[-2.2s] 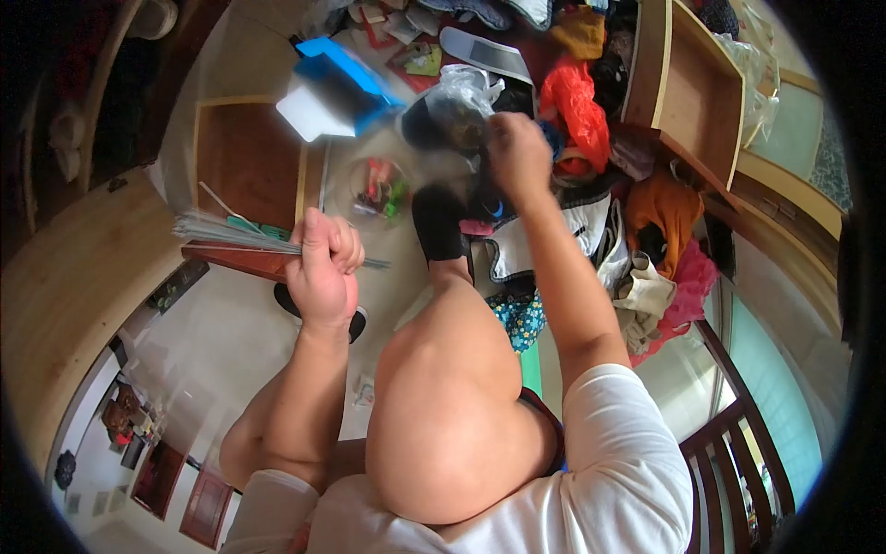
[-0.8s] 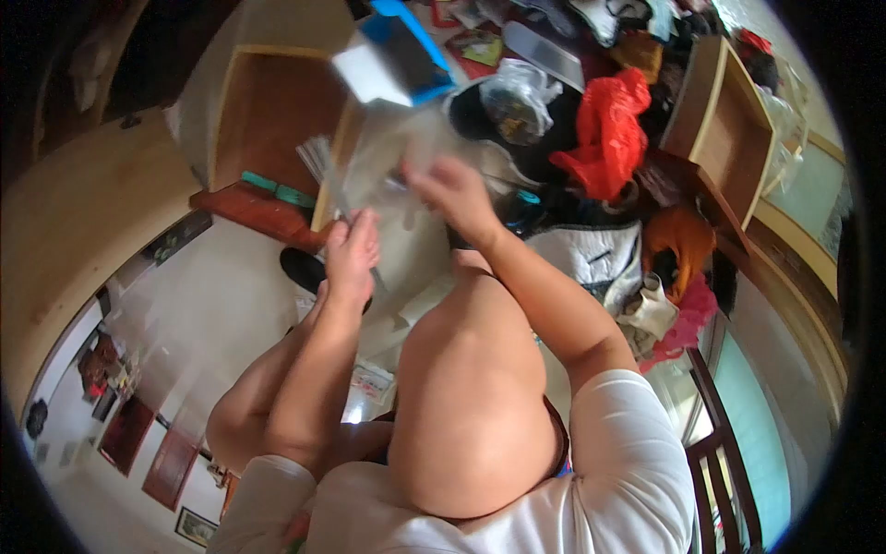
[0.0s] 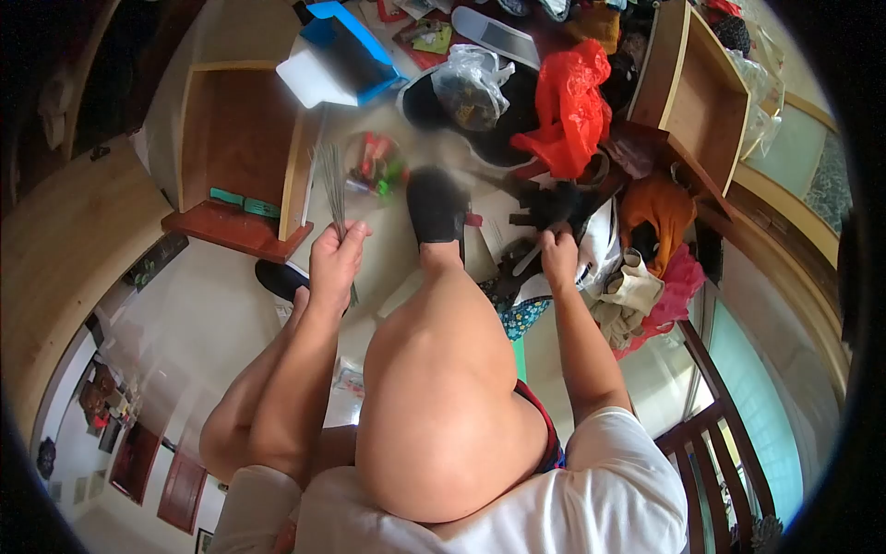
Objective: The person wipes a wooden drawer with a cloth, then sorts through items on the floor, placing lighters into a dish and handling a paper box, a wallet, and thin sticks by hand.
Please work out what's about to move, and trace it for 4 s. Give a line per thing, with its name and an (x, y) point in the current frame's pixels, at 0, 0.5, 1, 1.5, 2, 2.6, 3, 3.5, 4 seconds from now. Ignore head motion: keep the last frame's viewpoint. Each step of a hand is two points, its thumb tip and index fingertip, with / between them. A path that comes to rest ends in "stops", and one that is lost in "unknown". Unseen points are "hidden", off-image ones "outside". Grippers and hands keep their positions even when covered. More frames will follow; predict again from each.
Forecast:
bundle of thin metal sticks: (341, 224) (350, 222) (423, 202) (440, 207) (293, 189) (284, 107) (284, 88) (219, 79) (237, 110)
blue and white paper box: (341, 58) (341, 58) (341, 58) (341, 58) (341, 58) (341, 58) (337, 56) (255, 28) (246, 43)
single thin stick: (529, 258) (485, 155) (452, 220) hidden hidden hidden hidden hidden hidden
white insole with black trim: (568, 263) (477, 267) stops
left hand: (361, 224)/(366, 235) (369, 227)/(373, 235) (424, 215)/(434, 223) (437, 238)/(439, 220) (316, 183)/(316, 178) (307, 94)/(300, 100) (306, 81)/(297, 88) (233, 56)/(225, 64) (232, 66)/(228, 80)
right hand: (544, 227)/(548, 225) (499, 188)/(504, 175) (467, 230)/(464, 207) (481, 181)/(465, 175) (366, 17)/(344, 23) (289, 26)/(292, 1) (366, 63)/(377, 42) (282, 19)/(287, 7) outside

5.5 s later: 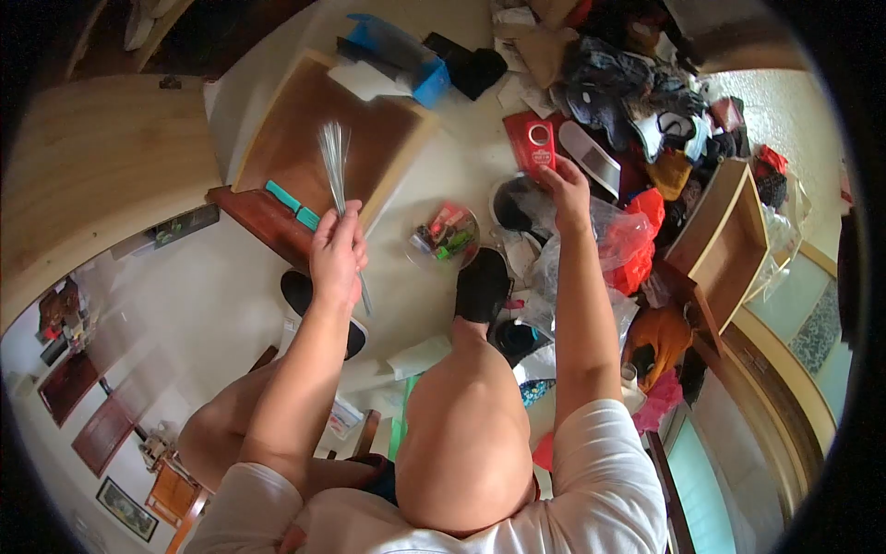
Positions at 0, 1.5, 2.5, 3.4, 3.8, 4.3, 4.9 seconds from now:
bundle of thin metal sticks: (343, 215) (324, 191) hidden (458, 228) (453, 342) hidden (157, 551)
red plastic bag: (634, 242) (640, 274) (625, 263) stops
thin rubber band: hidden hidden hidden (562, 205) (511, 367) outside outside
left hand: (351, 211)/(358, 206) (342, 204)/(332, 202) (442, 250)/(426, 220) (476, 245)/(475, 242) (496, 370)/(496, 355) outside outside
right hand: (542, 164)/(542, 153) (580, 308)/(594, 287) (571, 190)/(569, 167) (567, 200)/(566, 191) (511, 389)/(524, 360) unknown

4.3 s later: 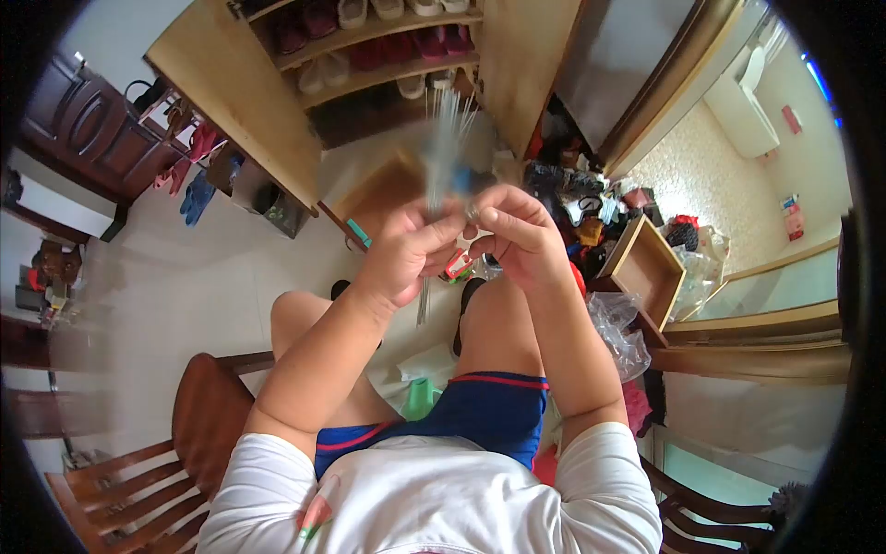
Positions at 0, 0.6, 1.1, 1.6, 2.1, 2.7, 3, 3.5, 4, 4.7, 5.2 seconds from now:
bundle of thin metal sticks: (435, 202) (366, 179) (367, 178) (367, 188) (368, 196) (360, 185) (354, 186) (358, 185) (350, 193) (350, 187) (371, 197)
thin rubber band: (471, 216) (409, 178) (393, 180) (400, 180) (401, 180) (390, 183) (382, 192) (382, 199) (377, 192) (383, 186) (395, 189)
left hand: (455, 216)/(461, 214) (393, 184)/(393, 179) (382, 180)/(392, 180) (385, 182)/(394, 179) (379, 181)/(390, 181) (378, 180)/(385, 189) (377, 184)/(381, 190) (374, 183)/(382, 189) (365, 185)/(379, 189) (376, 187)/(378, 188) (388, 200)/(385, 193)
right hand: (488, 208)/(480, 208) (416, 178)/(420, 174) (400, 180)/(402, 177) (409, 180)/(412, 181) (406, 189)/(409, 190) (397, 196)/(394, 187) (389, 207)/(384, 199) (388, 204)/(388, 198) (384, 200)/(387, 195) (391, 191)/(393, 184) (405, 187)/(403, 189)

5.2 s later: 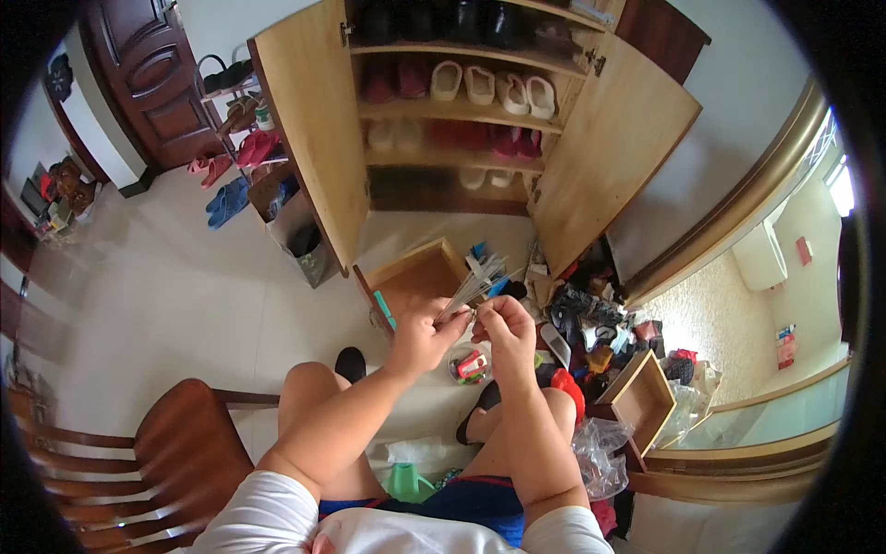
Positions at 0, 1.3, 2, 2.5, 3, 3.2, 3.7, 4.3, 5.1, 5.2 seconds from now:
bundle of thin metal sticks: (448, 310) (412, 301) (448, 298) (403, 292) (427, 295) (430, 296) (424, 299) (423, 296) (418, 294) (414, 294)
thin rubber band: (473, 310) (454, 310) (472, 297) (443, 307) (461, 303) (464, 307) (463, 302) (460, 306) (448, 317) (450, 317)
left hand: (464, 319)/(463, 310) (444, 301)/(441, 304) (452, 302)/(445, 306) (431, 292)/(430, 297) (453, 302)/(454, 306) (455, 307)/(455, 313) (445, 306)/(446, 311) (448, 307)/(446, 306) (438, 305)/(440, 312) (433, 303)/(437, 310)
right hand: (483, 310)/(480, 311) (469, 312)/(466, 317) (482, 299)/(481, 301) (453, 312)/(452, 319) (472, 308)/(478, 312) (476, 305)/(481, 307) (479, 302)/(479, 302) (471, 309)/(476, 305) (457, 311)/(452, 315) (451, 314)/(447, 319)

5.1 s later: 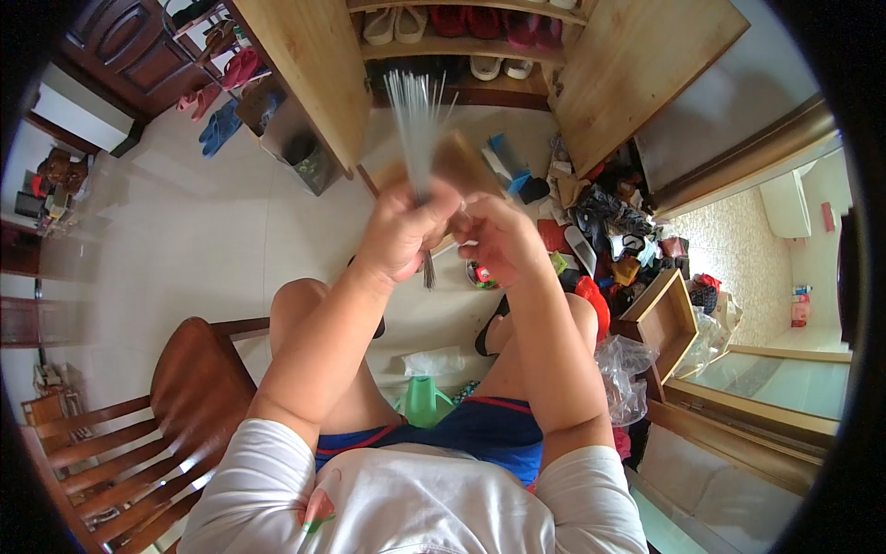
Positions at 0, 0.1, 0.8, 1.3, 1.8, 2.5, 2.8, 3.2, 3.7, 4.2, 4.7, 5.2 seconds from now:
bundle of thin metal sticks: (421, 183) (415, 183) (407, 174) (401, 177) (413, 189) (415, 197) (413, 196) (443, 180) (439, 184) (458, 206) (458, 206) (432, 254)
left hand: (446, 196)/(451, 204) (440, 193)/(446, 202) (440, 180)/(436, 186) (434, 179)/(434, 188) (439, 190)/(435, 206) (433, 189)/(431, 203) (436, 195)/(435, 205) (453, 198)/(444, 205) (452, 199)/(451, 199) (463, 219)/(467, 212) (455, 219)/(449, 215) (451, 269)/(444, 273)
right hand: (472, 204)/(466, 209) (464, 208)/(460, 214) (470, 214)/(474, 216) (459, 207)/(467, 196) (460, 210)/(467, 207) (461, 211)/(464, 190) (455, 219)/(458, 206) (480, 195)/(477, 206) (465, 215)/(469, 204) (472, 216)/(475, 209) (467, 219)/(470, 206) (476, 252)/(478, 244)

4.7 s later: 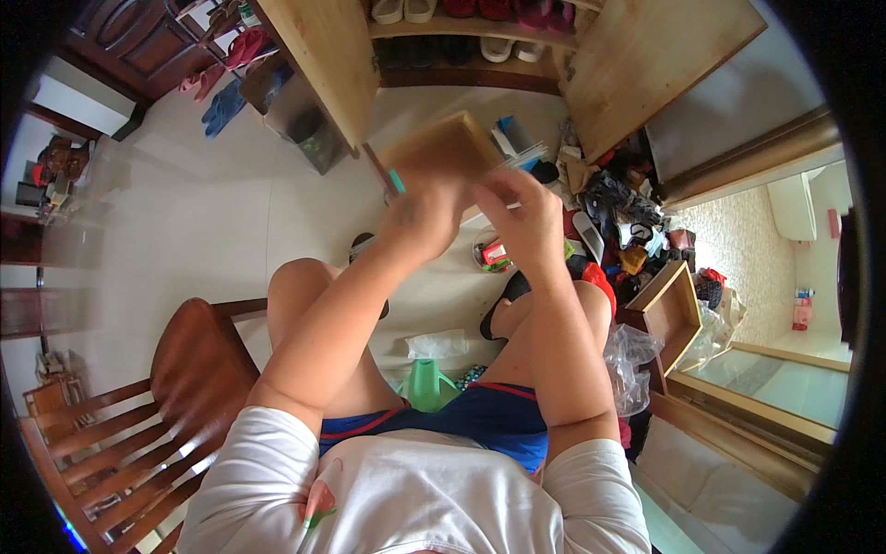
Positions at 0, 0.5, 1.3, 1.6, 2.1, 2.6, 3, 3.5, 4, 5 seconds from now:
bundle of thin metal sticks: (471, 183) (442, 232) (463, 177) (476, 189) (464, 206) (456, 220) (473, 210) (474, 195) (475, 182) (471, 190)
left hand: (467, 197)/(461, 193) (461, 248)/(454, 253) (454, 188)/(453, 185) (459, 207)/(460, 197) (475, 213)/(464, 216) (457, 232)/(462, 228) (469, 212)/(467, 241) (466, 198)/(466, 222) (463, 196)/(460, 188) (469, 195)/(476, 220)
right hand: (480, 197)/(484, 183) (488, 231)/(491, 223) (483, 177)/(476, 194) (487, 183)/(477, 196) (488, 211)/(494, 200) (487, 214)/(493, 208) (579, 168)/(542, 153) (475, 191)/(480, 199) (493, 171)/(483, 184) (482, 183)/(478, 183)

